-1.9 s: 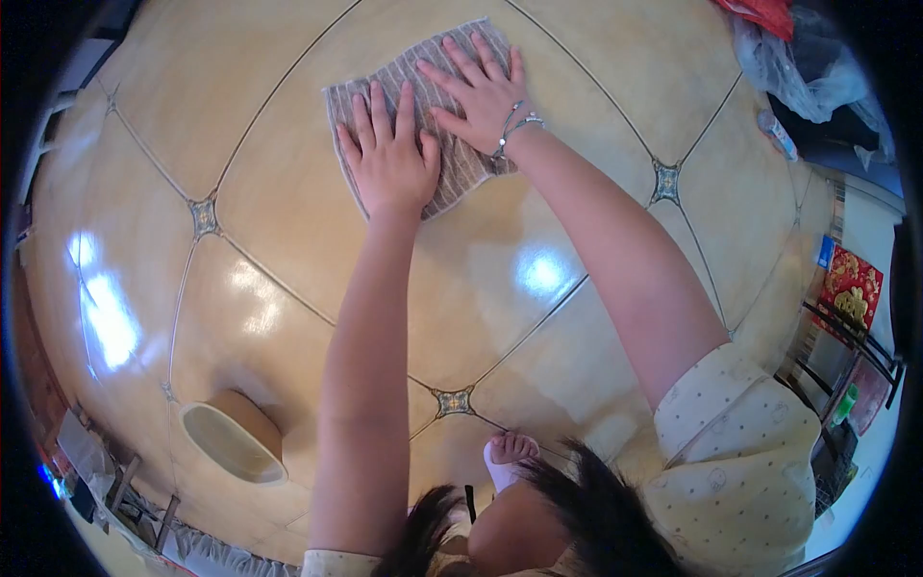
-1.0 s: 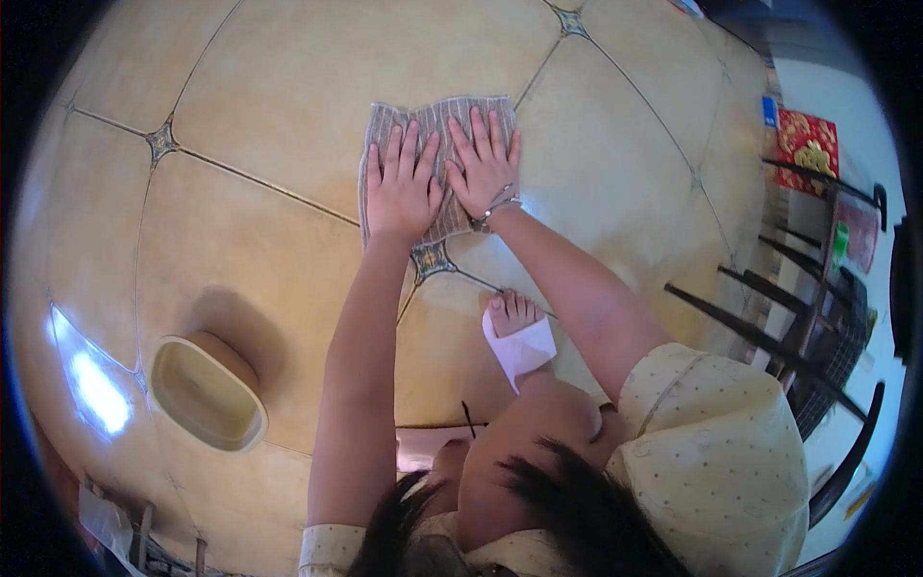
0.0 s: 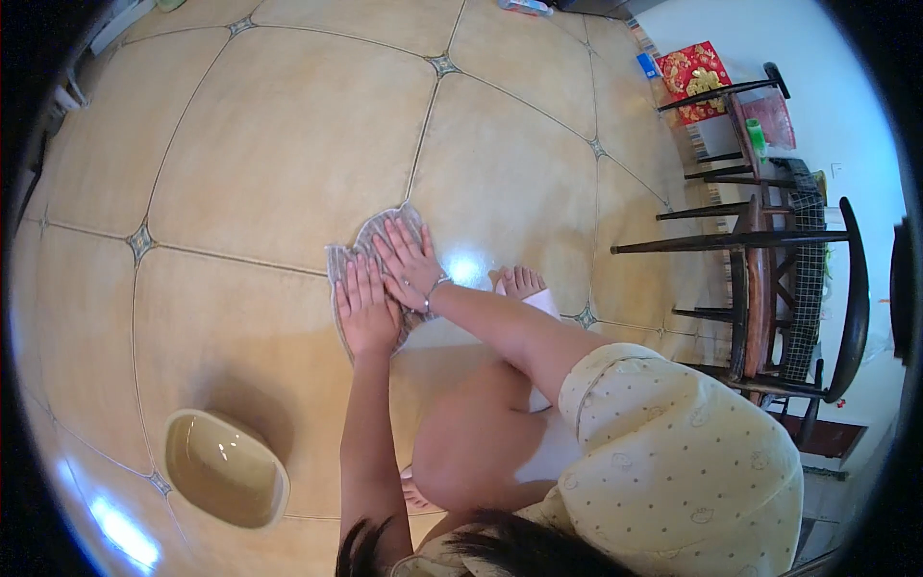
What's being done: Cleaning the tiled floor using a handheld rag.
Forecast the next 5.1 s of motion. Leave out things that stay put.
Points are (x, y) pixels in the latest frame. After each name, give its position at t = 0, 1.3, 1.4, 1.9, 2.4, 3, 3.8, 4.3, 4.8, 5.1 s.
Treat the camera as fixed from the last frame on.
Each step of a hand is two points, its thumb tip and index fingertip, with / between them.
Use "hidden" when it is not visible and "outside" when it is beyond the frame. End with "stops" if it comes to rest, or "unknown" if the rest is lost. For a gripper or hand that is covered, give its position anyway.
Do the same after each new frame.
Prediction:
striped rag: (379, 274) (436, 258) (462, 254) (494, 201) (400, 96) (240, 178) (310, 336) (351, 226) (463, 240) (458, 238)
left hand: (389, 294)/(371, 261) (433, 274)/(429, 236) (458, 266)/(461, 229) (487, 215)/(492, 184) (391, 107)/(393, 77) (228, 208)/(216, 178) (329, 366)/(291, 351) (349, 256)/(326, 224) (462, 278)/(454, 244) (461, 278)/(453, 243)
right hand: (384, 277)/(378, 234) (448, 263)/(446, 221) (475, 257)/(481, 219) (502, 204)/(511, 171) (410, 92)/(408, 62) (242, 181)/(231, 149) (325, 346)/(287, 320) (362, 226)/(344, 191) unknown

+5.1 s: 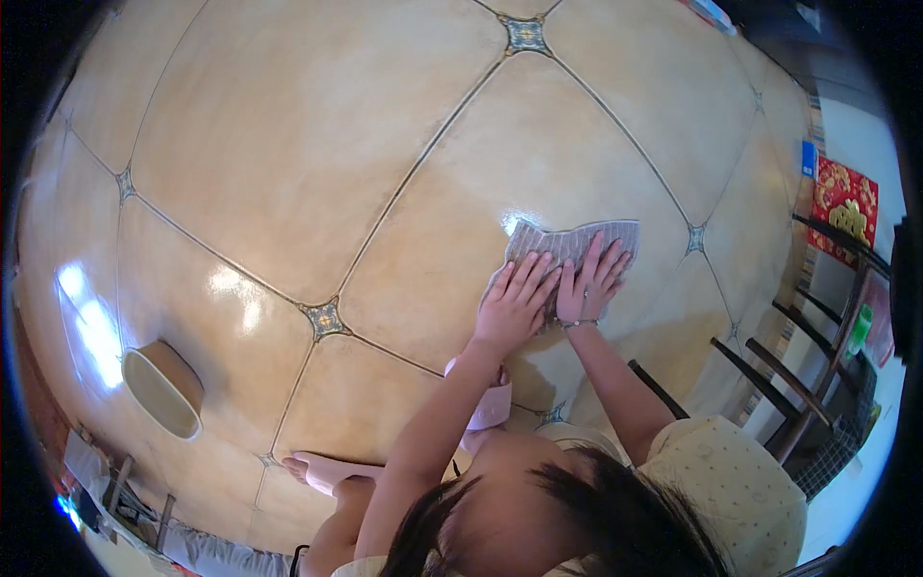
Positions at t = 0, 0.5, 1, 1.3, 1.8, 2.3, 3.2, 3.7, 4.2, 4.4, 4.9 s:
striped rag: (562, 263) (553, 231) (521, 235) (483, 303) (335, 490) (249, 479) (368, 494) (492, 480) (352, 412) (380, 434) (492, 482)
left hand: (541, 305)/(556, 268) (542, 281)/(542, 234) (513, 309)/(504, 251) (482, 387)/(452, 341) (371, 513)/(334, 505) (275, 498)/(235, 490) (383, 516)/(355, 497) (479, 509)/(473, 486) (347, 425)/(286, 401) (381, 448)/(338, 433) (481, 512)/(485, 492)
right hand: (566, 261)/(600, 234) (557, 217)/(580, 179) (522, 209)/(543, 158) (475, 256)/(489, 186) (332, 472)/(289, 460) (249, 464)/(206, 447) (386, 505)/(364, 485) (492, 494)/(496, 466) (348, 406)/(331, 355) (381, 430)/(380, 403) (487, 498)/(499, 473)

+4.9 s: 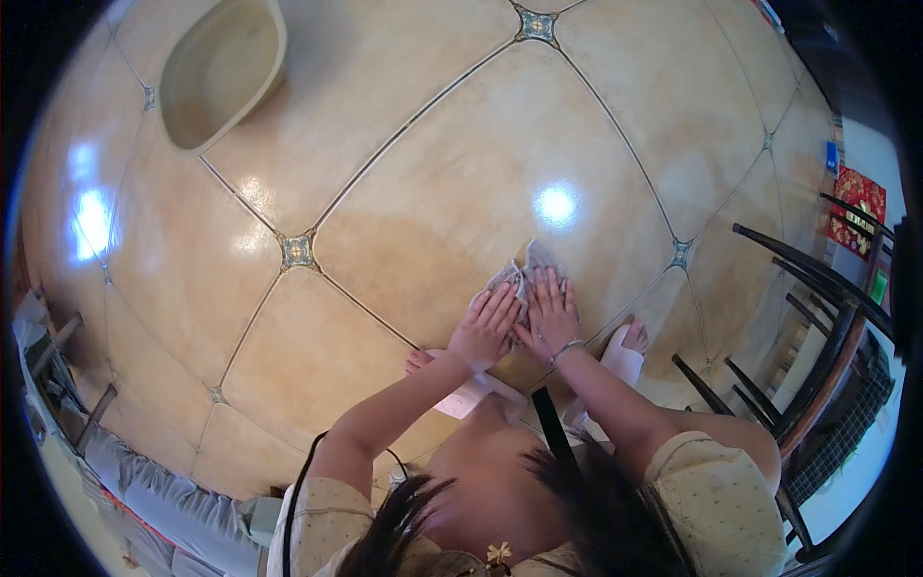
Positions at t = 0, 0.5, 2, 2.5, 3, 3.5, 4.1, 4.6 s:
striped rag: (522, 291) (468, 128) (586, 182) (570, 155) (582, 292) (641, 219) (615, 87) (572, 245)
left hand: (509, 337)/(514, 300) (449, 150)/(425, 104) (558, 195)/(580, 152) (555, 176)/(564, 132) (561, 325)/(570, 287) (617, 242)/(637, 204) (591, 97)/(596, 59) (552, 274)/(555, 226)
right hand: (515, 323)/(529, 279) (465, 127)/(494, 77) (585, 182)/(620, 154) (567, 177)/(575, 145) (580, 323)/(583, 291) (631, 244)/(646, 208) (619, 100)/(637, 76) (571, 265)/(581, 227)

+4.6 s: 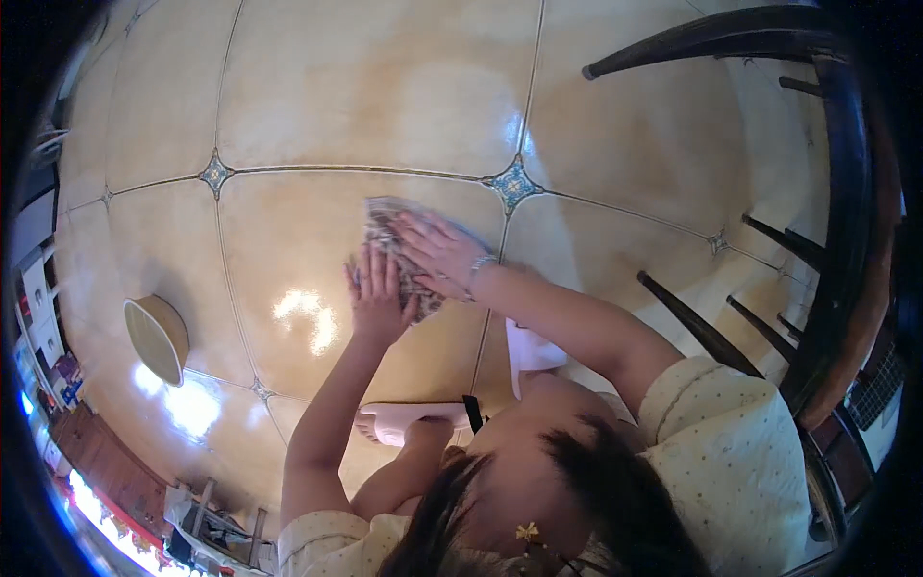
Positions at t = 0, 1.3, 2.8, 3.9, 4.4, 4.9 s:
striped rag: (411, 257) (508, 79) (355, 227) (306, 389) (286, 420) (296, 404)
left hand: (415, 294)/(385, 253) (499, 116)/(490, 65) (384, 310)/(359, 272) (352, 416)/(320, 413) (315, 441)/(298, 442) (341, 425)/(323, 417)
right hand: (420, 277)/(401, 239) (499, 91)/(515, 46) (347, 243)/(308, 212) (329, 394)/(286, 396) unknown

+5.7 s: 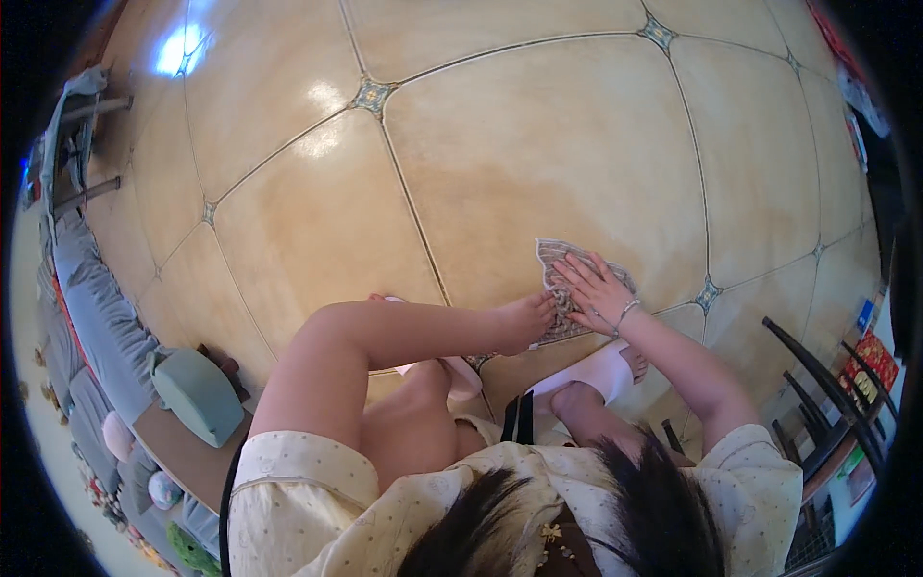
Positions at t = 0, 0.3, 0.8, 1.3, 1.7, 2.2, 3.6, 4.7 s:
striped rag: (577, 288) (581, 290) (551, 254) (442, 134) (493, 227) (593, 321) (474, 134) (640, 336)
left hand: (524, 341)/(551, 314) (530, 345)/(553, 317) (491, 305)/(509, 274) (428, 168)/(416, 167) (469, 280)/(472, 250) (538, 350)/(558, 326) (424, 150)/(437, 103) (625, 331)/(653, 316)
right hand: (571, 318)/(558, 278) (573, 318)/(561, 277) (527, 268)/(523, 219) (431, 148)/(419, 106) (475, 246)/(470, 202) (569, 339)/(587, 305) (474, 152)/(467, 105) (614, 352)/(641, 334)

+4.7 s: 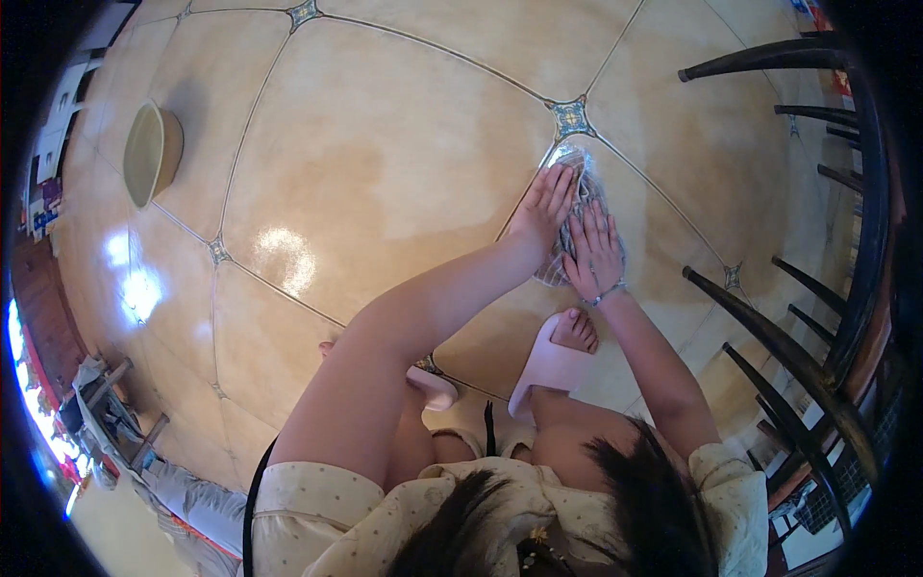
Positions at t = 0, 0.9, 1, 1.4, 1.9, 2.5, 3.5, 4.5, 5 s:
striped rag: (574, 216) (371, 237) (351, 221) (367, 176) (526, 201) (646, 173) (563, 212) (558, 220) (551, 221)
dark chair with brown seat: (858, 274) (858, 274) (858, 274) (858, 274) (858, 274) (858, 274) (858, 274) hidden (894, 266)
left hand: (554, 226)/(568, 187) (342, 270)/(329, 217) (322, 250)/(308, 193) (332, 182)/(329, 134) (496, 189)/(514, 148) (594, 158)/(633, 130) (520, 204)/(558, 175) (511, 215)/(547, 176) (505, 212)/(544, 176)
right hand: (564, 254)/(573, 213) (384, 264)/(361, 229) (355, 246)/(335, 209) (361, 202)/(356, 160) (513, 231)/(522, 190) (641, 181)/(676, 161) (552, 237)/(594, 206) (829, 225)/(869, 214) (849, 228)/(880, 221)

